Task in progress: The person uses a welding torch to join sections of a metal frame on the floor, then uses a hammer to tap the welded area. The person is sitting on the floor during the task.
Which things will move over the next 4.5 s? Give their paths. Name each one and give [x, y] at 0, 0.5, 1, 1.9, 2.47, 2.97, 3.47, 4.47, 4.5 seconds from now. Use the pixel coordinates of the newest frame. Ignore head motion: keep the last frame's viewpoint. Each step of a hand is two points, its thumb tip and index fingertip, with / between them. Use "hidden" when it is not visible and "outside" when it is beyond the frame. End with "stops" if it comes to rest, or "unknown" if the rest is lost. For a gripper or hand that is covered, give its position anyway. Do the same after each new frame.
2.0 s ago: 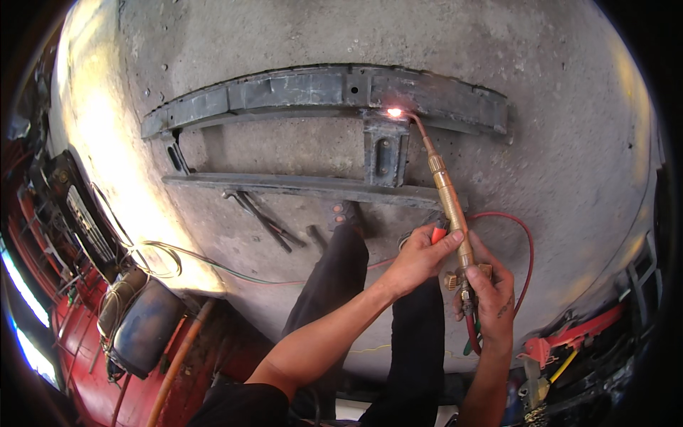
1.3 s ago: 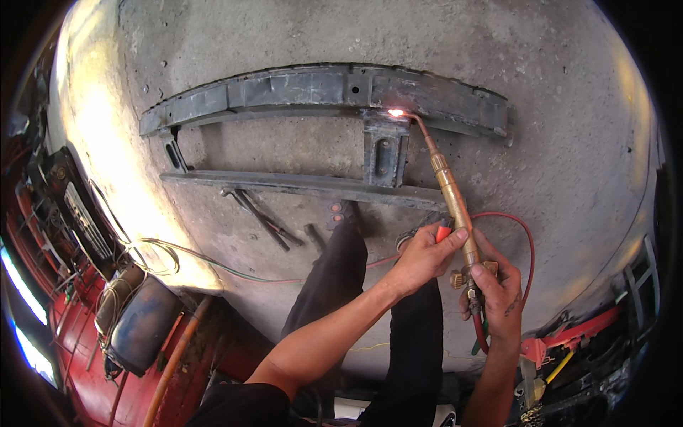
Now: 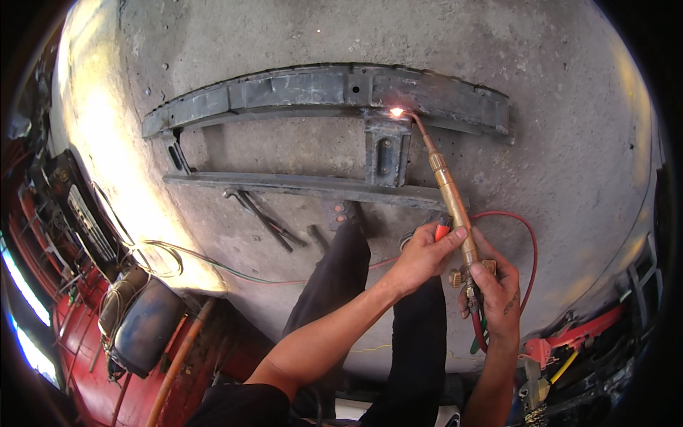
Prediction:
right hand: [476, 264]/[473, 234] [475, 268]/[472, 234] [474, 268]/[472, 236] [473, 269]/[470, 236] [472, 268]/[469, 236] [471, 268]/[468, 236] [470, 268]/[468, 236] [469, 275]/[466, 240] [469, 276]/[466, 240]

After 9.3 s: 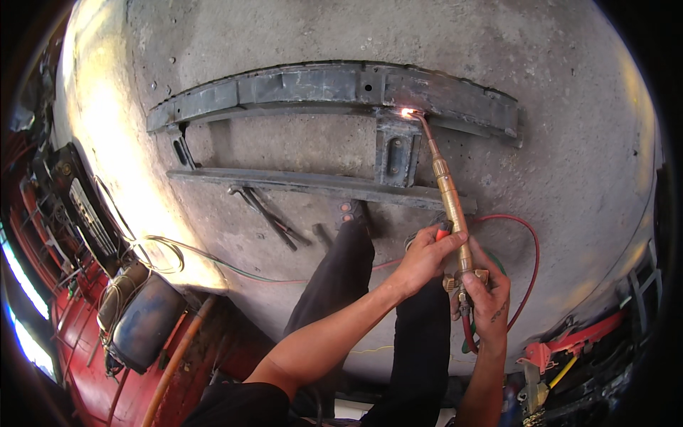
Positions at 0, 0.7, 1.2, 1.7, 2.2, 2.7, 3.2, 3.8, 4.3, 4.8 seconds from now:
right hand: [468, 275]/[471, 238] [469, 275]/[469, 237] [469, 277]/[471, 238] [468, 278]/[472, 235] [473, 279]/[475, 233] [483, 269]/[481, 236] [472, 275]/[471, 237] [468, 272]/[465, 240] [468, 274]/[465, 240] [461, 275]/[458, 241]

